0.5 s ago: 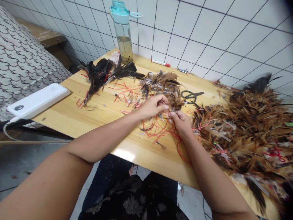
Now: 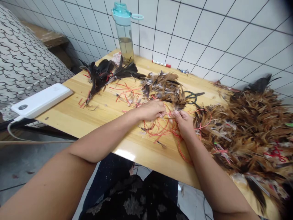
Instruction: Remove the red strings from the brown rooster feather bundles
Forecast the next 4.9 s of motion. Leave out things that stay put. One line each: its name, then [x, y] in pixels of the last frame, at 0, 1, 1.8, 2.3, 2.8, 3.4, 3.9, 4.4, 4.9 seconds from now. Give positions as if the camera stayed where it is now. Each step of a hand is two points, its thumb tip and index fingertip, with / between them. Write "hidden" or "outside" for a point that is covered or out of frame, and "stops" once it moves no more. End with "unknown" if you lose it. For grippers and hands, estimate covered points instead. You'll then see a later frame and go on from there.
small light brown feather: hidden hidden hidden hidden hidden hidden [149, 111] [149, 112] [155, 100]
left hand: [161, 115]/[162, 117] [170, 106]/[170, 106] [147, 98]/[149, 100] [147, 100]/[147, 100] [149, 98]/[150, 98] [152, 106]/[152, 108] [122, 87]/[124, 86] [141, 106]/[144, 107] [154, 100]/[150, 99]

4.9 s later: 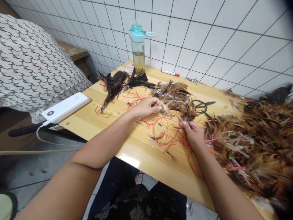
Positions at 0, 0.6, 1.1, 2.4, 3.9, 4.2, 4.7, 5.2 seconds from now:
small light brown feather: [165, 110] [180, 119] [180, 119] hidden hidden hidden hidden hidden
left hand: [164, 110]/[160, 109] [182, 122]/[176, 118] [183, 121]/[178, 118] [172, 118]/[171, 119] [175, 119]/[176, 119] [174, 120]/[174, 121] [177, 123]/[175, 124] [172, 118]/[171, 117]
right hand: [182, 122]/[180, 125] [179, 122]/[178, 126] [179, 123]/[180, 128] [183, 121]/[181, 124] [180, 122]/[181, 126] [179, 122]/[180, 126] [175, 125]/[176, 128] [182, 121]/[180, 123]

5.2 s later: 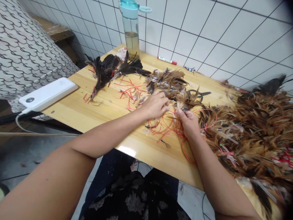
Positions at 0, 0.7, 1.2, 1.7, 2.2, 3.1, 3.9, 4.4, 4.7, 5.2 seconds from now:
left hand: [168, 107]/[166, 106] [171, 107]/[170, 109] [170, 101]/[172, 99] [170, 104]/[172, 105] [174, 105]/[173, 105] [163, 100]/[165, 100] [173, 100]/[173, 101] [170, 100]/[172, 101] [171, 107]/[173, 110] [170, 108]/[172, 110]

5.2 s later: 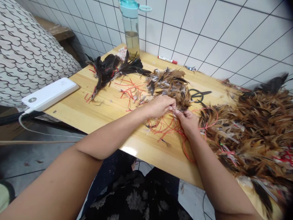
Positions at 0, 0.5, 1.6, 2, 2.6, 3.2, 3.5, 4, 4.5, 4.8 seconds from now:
bunch of brown rooster feathers: [182, 101] [183, 102] [189, 100] [187, 100] [184, 101] [180, 103] [187, 101] [186, 101] [182, 101] [182, 102]
left hand: [170, 107]/[172, 110] [169, 100]/[172, 99] [168, 99]/[171, 101] [170, 104]/[169, 106] [171, 104]/[169, 107] [174, 107]/[173, 108] [165, 105]/[166, 106] [168, 107]/[166, 108] [170, 107]/[170, 109] [170, 106]/[170, 108]
right hand: [175, 111]/[176, 115] [174, 111]/[174, 112] [178, 109]/[177, 110] [177, 110]/[176, 112] [176, 110]/[176, 112] [171, 113]/[171, 111] [177, 110]/[176, 111] [177, 110]/[176, 111] [175, 111]/[175, 113] [175, 111]/[176, 114]

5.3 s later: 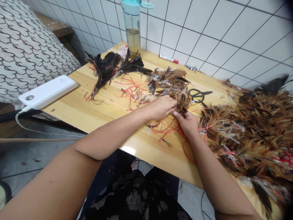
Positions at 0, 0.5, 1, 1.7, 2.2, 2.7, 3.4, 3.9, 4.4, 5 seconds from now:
bunch of brown rooster feathers: [182, 102] [191, 101] [188, 101] [185, 102] [188, 101] [183, 103] [185, 103] [194, 101] [194, 101] [189, 102]
left hand: [175, 109]/[173, 110] [171, 111]/[171, 111] [171, 105]/[171, 106] [172, 107]/[171, 109] [172, 104]/[173, 107] [173, 108]/[173, 110] [175, 107]/[178, 103] [177, 115]/[176, 116] [177, 112]/[176, 114] [172, 107]/[172, 105]
right hand: [172, 112]/[173, 111] [179, 109]/[178, 109] [178, 110]/[178, 108] [177, 110]/[176, 111] [178, 109]/[178, 108] [174, 112]/[174, 110] [174, 111]/[174, 109] [183, 108]/[180, 108] [183, 107]/[180, 107] [179, 109]/[178, 108]

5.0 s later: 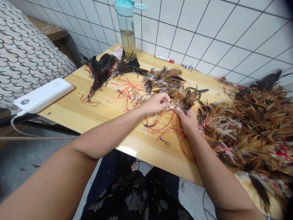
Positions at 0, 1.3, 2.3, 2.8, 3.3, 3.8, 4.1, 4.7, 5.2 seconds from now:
bunch of brown rooster feathers: [185, 100] [183, 100] [189, 100] [189, 100] [188, 100] [180, 101] [179, 102] [187, 100] [191, 100]
left hand: [169, 105]/[169, 104] [172, 106]/[172, 100] [170, 100]/[169, 97] [170, 105]/[171, 108] [168, 108]/[166, 112] [167, 109]/[164, 110] [167, 107]/[166, 108] [164, 91]/[167, 88] [172, 115]/[172, 115]
right hand: [176, 108]/[174, 107] [173, 108]/[173, 106] [177, 106]/[176, 105] [178, 106]/[176, 105] [178, 106]/[176, 105] [171, 110]/[172, 109] [170, 111]/[171, 109] [175, 107]/[175, 105] [180, 105]/[178, 105]

